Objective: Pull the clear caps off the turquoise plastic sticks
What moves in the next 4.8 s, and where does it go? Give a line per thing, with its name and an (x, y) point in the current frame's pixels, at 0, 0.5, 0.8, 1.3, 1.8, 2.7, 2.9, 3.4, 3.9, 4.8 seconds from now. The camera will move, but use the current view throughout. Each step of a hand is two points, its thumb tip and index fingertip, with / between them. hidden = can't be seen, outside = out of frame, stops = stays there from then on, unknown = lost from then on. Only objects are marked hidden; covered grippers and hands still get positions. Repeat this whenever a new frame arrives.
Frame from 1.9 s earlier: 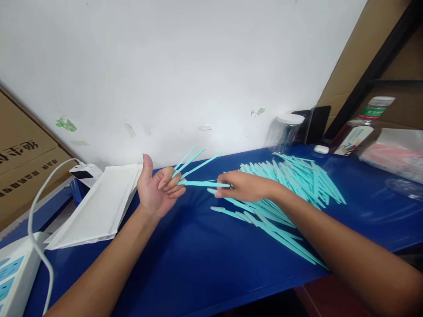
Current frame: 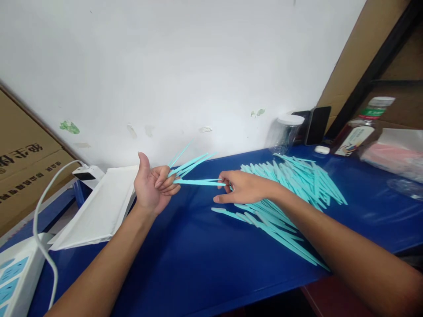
fanned bunch of turquoise sticks: (187, 169) (189, 170) (199, 173) (190, 172) (181, 168) (185, 170) (186, 171) (190, 170) (194, 171) (174, 165)
turquoise stick with clear cap: (199, 182) (203, 182) (212, 185) (203, 177) (196, 173) (199, 176) hidden hidden hidden hidden
turquoise stick with clear cap: (235, 216) (215, 199) (211, 199) (204, 185) (197, 180) (200, 182) (200, 185) hidden hidden hidden
turquoise stick with clear cap: hidden hidden hidden hidden hidden (231, 180) (220, 183) (206, 192) (205, 193) hidden
left hand: (138, 153)/(153, 184) (143, 156)/(159, 187) (154, 158)/(168, 190) (142, 155)/(159, 186) (144, 157)/(161, 186) (149, 160)/(171, 190) (154, 162)/(174, 192) (170, 169)/(181, 199) (181, 172)/(185, 203) (167, 165)/(172, 190)
right hand: (217, 203)/(223, 192) (202, 200)/(212, 201) (195, 193)/(207, 202) (211, 173)/(215, 184) (237, 208)/(240, 196) (216, 167)/(220, 171) (208, 178)/(208, 181) (195, 194)/(199, 194) (196, 195)/(205, 191) (230, 188)/(237, 183)

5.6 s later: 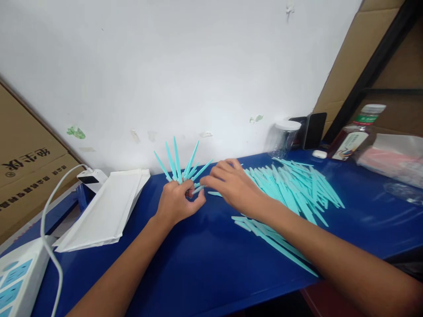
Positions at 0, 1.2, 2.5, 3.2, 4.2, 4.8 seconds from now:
fanned bunch of turquoise sticks: (180, 169) (175, 166) (180, 168) (180, 169) (194, 173) (177, 166)
left hand: (200, 191)/(190, 198) (182, 180)/(181, 194) (192, 181)/(189, 192) (189, 180)/(187, 192) (202, 187)/(199, 202) (183, 172)/(178, 187)
right hand: (211, 183)/(203, 185) (212, 173)/(213, 172) (216, 171)/(218, 173) (215, 172)/(215, 178) (214, 177)/(213, 182) (232, 151)/(229, 155)

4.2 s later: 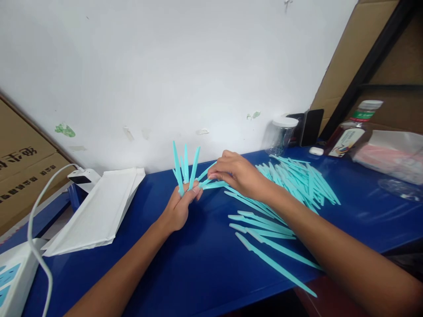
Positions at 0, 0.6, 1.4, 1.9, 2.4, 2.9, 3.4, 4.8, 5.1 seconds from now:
fanned bunch of turquoise sticks: (189, 172) (171, 165) (164, 164) (171, 167) (175, 169) (176, 169) (157, 163) hidden (165, 168)
turquoise stick with clear cap: hidden hidden (212, 179) (202, 189) (205, 193) (205, 191) (194, 174) hidden (199, 181)
left hand: (198, 186)/(195, 202) (178, 171)/(173, 186) (168, 170)/(166, 186) (172, 172)/(172, 190) (183, 178)/(179, 196) (182, 177)/(178, 195) (164, 169)/(162, 183) unknown
right hand: (209, 176)/(209, 181) (228, 149)/(225, 153) (210, 181)/(214, 184) (200, 187)/(205, 194) (196, 191)/(203, 198) (202, 181)/(205, 189) (240, 212)/(246, 205) (214, 159)/(220, 166) (204, 172)/(210, 187)

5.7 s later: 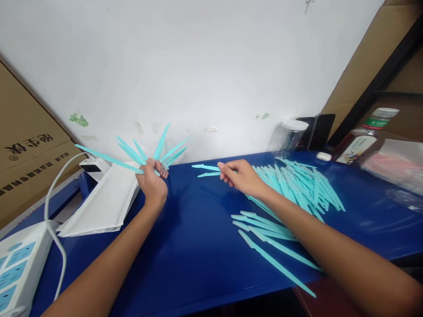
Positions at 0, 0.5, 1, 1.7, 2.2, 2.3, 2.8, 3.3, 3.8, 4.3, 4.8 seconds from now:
fanned bunch of turquoise sticks: (147, 155) (161, 160) (161, 161) (168, 161) (172, 162) (173, 163) (181, 165) (187, 169) (189, 169) (190, 169) (161, 155)
turquoise stick with clear cap: (211, 168) (212, 186) (223, 180) (223, 184) (217, 185) (217, 185) hidden hidden hidden hidden hidden
turquoise stick with clear cap: (213, 174) (219, 186) (218, 187) (220, 187) (218, 186) (218, 186) (218, 186) hidden hidden hidden hidden
turquoise stick with clear cap: hidden hidden hidden hidden hidden hidden (210, 180) (212, 187) (215, 190) (218, 197) (222, 187)
left hand: (158, 160)/(159, 174) (171, 165)/(174, 179) (172, 165)/(175, 180) (180, 168)/(180, 184) (180, 167)/(177, 184) (180, 167)/(177, 184) (180, 168)/(175, 185) (186, 172)/(179, 187) (188, 173)/(180, 189) (190, 174)/(182, 191) (167, 164)/(160, 178)
right hand: (217, 163)/(222, 181) (216, 185)/(218, 188) (222, 177)/(222, 174) (219, 185)/(227, 191) (219, 165)/(220, 171) (220, 163)/(218, 168) (216, 166)/(219, 178) (212, 179)/(212, 194) (211, 185)/(209, 197) (213, 195)/(211, 205) (217, 184)/(220, 194)

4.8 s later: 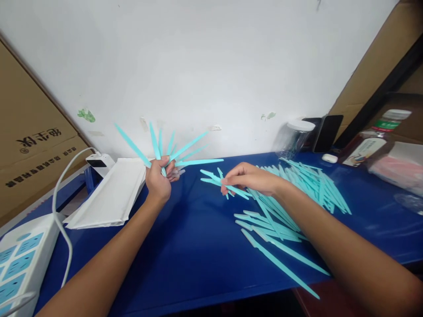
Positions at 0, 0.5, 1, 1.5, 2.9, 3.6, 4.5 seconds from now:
fanned bunch of turquoise sticks: (166, 151) (174, 157) stops
turquoise stick with clear cap: (225, 186) (222, 179) (226, 182) (220, 194) (210, 196) (210, 196) (209, 192)
left hand: (171, 161)/(164, 174) (182, 165)/(175, 181) stops
right hand: (221, 182)/(223, 193) (220, 179)/(226, 182) (221, 179)/(230, 182) (214, 183)/(224, 193) (220, 183)/(233, 192) (216, 188)/(219, 185) (208, 196)/(211, 191)

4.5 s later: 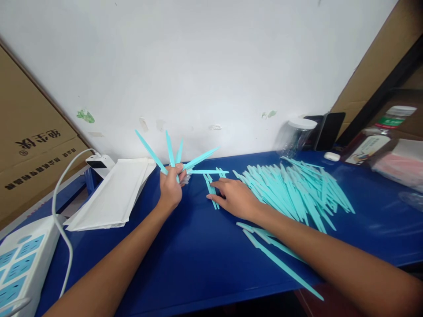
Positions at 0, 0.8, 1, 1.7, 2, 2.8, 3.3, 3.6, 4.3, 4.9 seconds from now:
fanned bunch of turquoise sticks: (177, 158) (183, 159) (187, 159) (192, 163) (193, 163) (194, 165) (174, 151) (171, 153) (177, 157) (177, 157)
turquoise stick with clear cap: hidden (205, 175) (207, 175) (212, 180) (214, 181) (221, 191) (223, 177) (219, 178) (216, 186) (215, 192)
left hand: (184, 167)/(178, 182) (187, 169)/(180, 182) (190, 170)/(182, 184) (194, 172)/(184, 185) (194, 172)/(184, 185) (196, 172)/(184, 186) (177, 162)/(169, 177) (176, 162)/(170, 176) (183, 167)/(177, 179) (183, 167)/(178, 180)
right hand: (209, 196)/(212, 191) (220, 171)/(223, 174) (217, 173)/(223, 176) (216, 175)/(220, 183) (216, 184)/(222, 190) (217, 190)/(226, 197) (223, 175)/(232, 183) (219, 176)/(224, 180) (214, 182)/(222, 193) (215, 184)/(215, 183)

